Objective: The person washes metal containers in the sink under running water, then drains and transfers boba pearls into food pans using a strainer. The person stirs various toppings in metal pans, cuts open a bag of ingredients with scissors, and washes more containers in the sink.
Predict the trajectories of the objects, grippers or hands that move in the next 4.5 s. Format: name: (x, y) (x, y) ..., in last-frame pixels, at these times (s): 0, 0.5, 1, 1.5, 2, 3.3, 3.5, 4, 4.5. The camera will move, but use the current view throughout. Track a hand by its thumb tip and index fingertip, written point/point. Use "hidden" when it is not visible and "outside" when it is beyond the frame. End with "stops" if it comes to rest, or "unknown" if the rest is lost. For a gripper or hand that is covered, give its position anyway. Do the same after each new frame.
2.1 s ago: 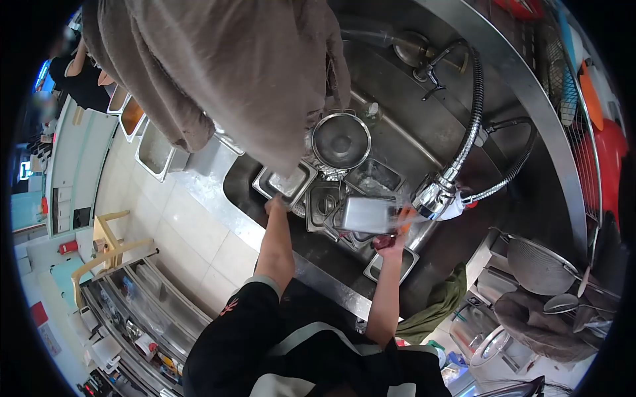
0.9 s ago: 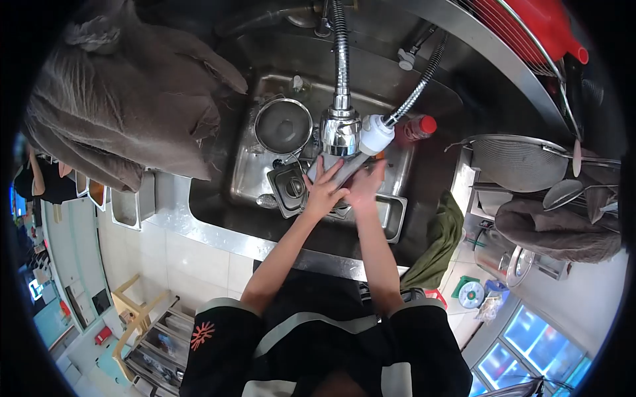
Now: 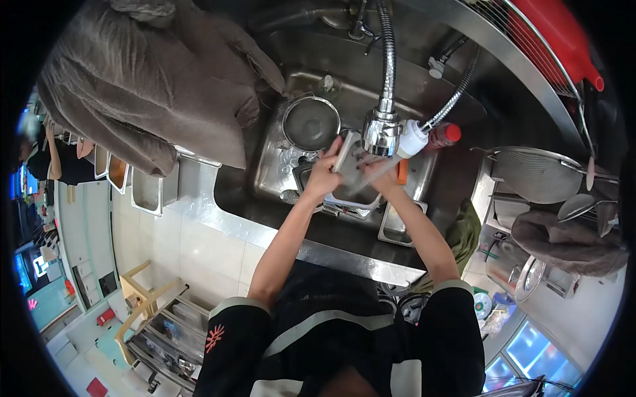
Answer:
small steel food pan: (358, 176) (366, 165) (403, 173) (423, 187) (419, 182) stops
square steel food pan: (399, 223) (399, 223) (399, 223) (407, 222) (371, 169) (368, 170) (385, 188) (410, 214) (416, 212)
dark red scouring pad: (352, 190) (345, 195) (419, 190) (434, 186) (405, 177) (412, 177) (413, 177) (407, 230) (406, 222)
left hand: (342, 177)/(350, 167) (340, 180)/(345, 174) (373, 194)/(376, 186) (398, 223)/(394, 219) (347, 175)/(352, 162) (359, 201)/(349, 200) (370, 215)/(367, 214) (351, 158)/(349, 166) (345, 158)/(343, 160)
right hand: (364, 170)/(362, 166) (347, 170)/(338, 166) (430, 171)/(425, 166) (448, 183)/(436, 176) (415, 173)/(413, 160) (432, 165)/(408, 153) (416, 183)/(412, 172) (423, 216)/(405, 216) (418, 209)/(403, 209)

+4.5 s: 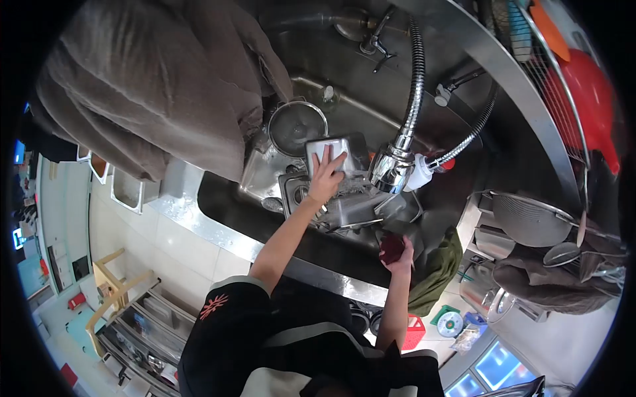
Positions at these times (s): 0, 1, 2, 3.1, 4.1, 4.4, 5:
square steel food pan: (356, 209) hidden hidden hidden hidden (351, 224) (331, 200)
square steel food pan: (402, 238) (381, 246) stops
square steel food pan: (335, 159) (353, 188) (355, 200) (362, 214) (373, 218) (358, 181) (272, 164)
left hand: (338, 177)/(336, 178) (357, 206)/(352, 205) (289, 183)/(295, 184) (340, 198)/(346, 183) (352, 201)/(355, 194) (338, 166)/(344, 161) (252, 203)/(247, 209)
right hand: (404, 234)/(390, 232) (409, 197)/(379, 174) (367, 226)/(364, 218) (386, 219)/(376, 207) (375, 268)/(366, 253) (363, 217)/(384, 214) (340, 201)/(341, 192)

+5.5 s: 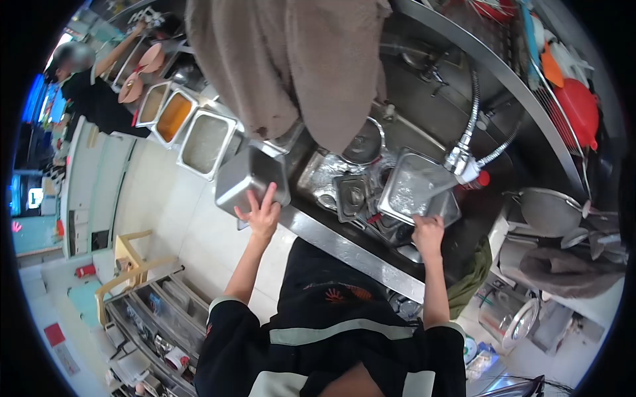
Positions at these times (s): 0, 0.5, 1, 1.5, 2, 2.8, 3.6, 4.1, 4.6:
square steel food pan: (415, 188) (429, 197) (438, 186) (403, 199) (394, 187) (446, 198) (385, 198) (296, 182) (250, 188)
square steel food pan: (408, 249) (408, 249) (408, 249) (408, 249) (408, 249) (408, 249) (408, 249) (414, 236) (402, 199)
left hand: (273, 202)/(273, 211) (339, 201)/(339, 195) (435, 164)/(432, 160) (394, 167)/(391, 171) (370, 194)/(370, 199) (435, 181)/(436, 174) (359, 173)/(367, 180) (255, 188)/(269, 185) (220, 208)/(228, 204)
right hand: (419, 226)/(415, 221) (427, 235)/(426, 228) (431, 207)/(431, 201) (425, 214)/(418, 200) (419, 187)/(414, 184) (433, 225)/(434, 220) (404, 228)/(401, 211) (424, 236)/(419, 233) (412, 205)/(417, 199)

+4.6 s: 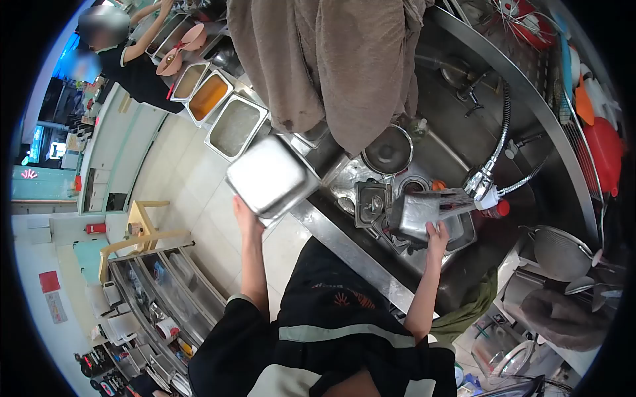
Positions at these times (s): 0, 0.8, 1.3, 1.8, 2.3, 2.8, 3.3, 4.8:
square steel food pan: (271, 178) (280, 180) (286, 180) stops
square steel food pan: (419, 215) (435, 208) (439, 226) (453, 233) (438, 196) (466, 216) (464, 210) (429, 208)
left hand: (239, 192)/(247, 190) (248, 188)/(249, 186) (353, 220)/(354, 224) (438, 209)/(440, 208) (438, 171)/(438, 169) (446, 195)/(452, 188) (434, 190)/(439, 180) (425, 187)/(430, 188)
right hand: (428, 223)/(434, 218) (456, 220)/(452, 213) (451, 251)/(448, 241) (445, 260)/(440, 256) (424, 230)/(424, 220) (423, 225)/(434, 223) (424, 223)/(441, 212) (426, 211)/(428, 196)

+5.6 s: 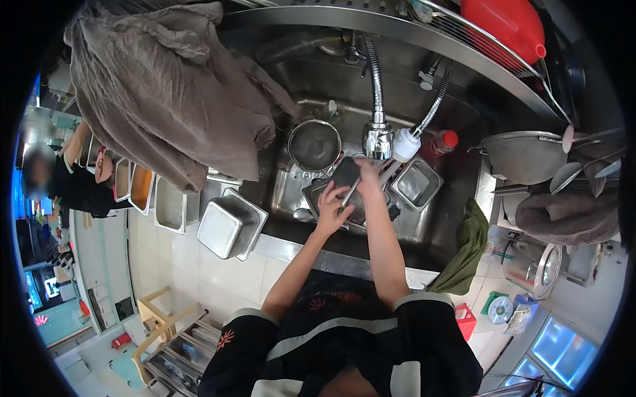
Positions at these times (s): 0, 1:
square steel food pan: (347, 181) (311, 213)
left hand: (351, 206)/(346, 206) (301, 200)/(296, 202)
right hand: (360, 153)/(357, 156) (393, 201)/(408, 190)

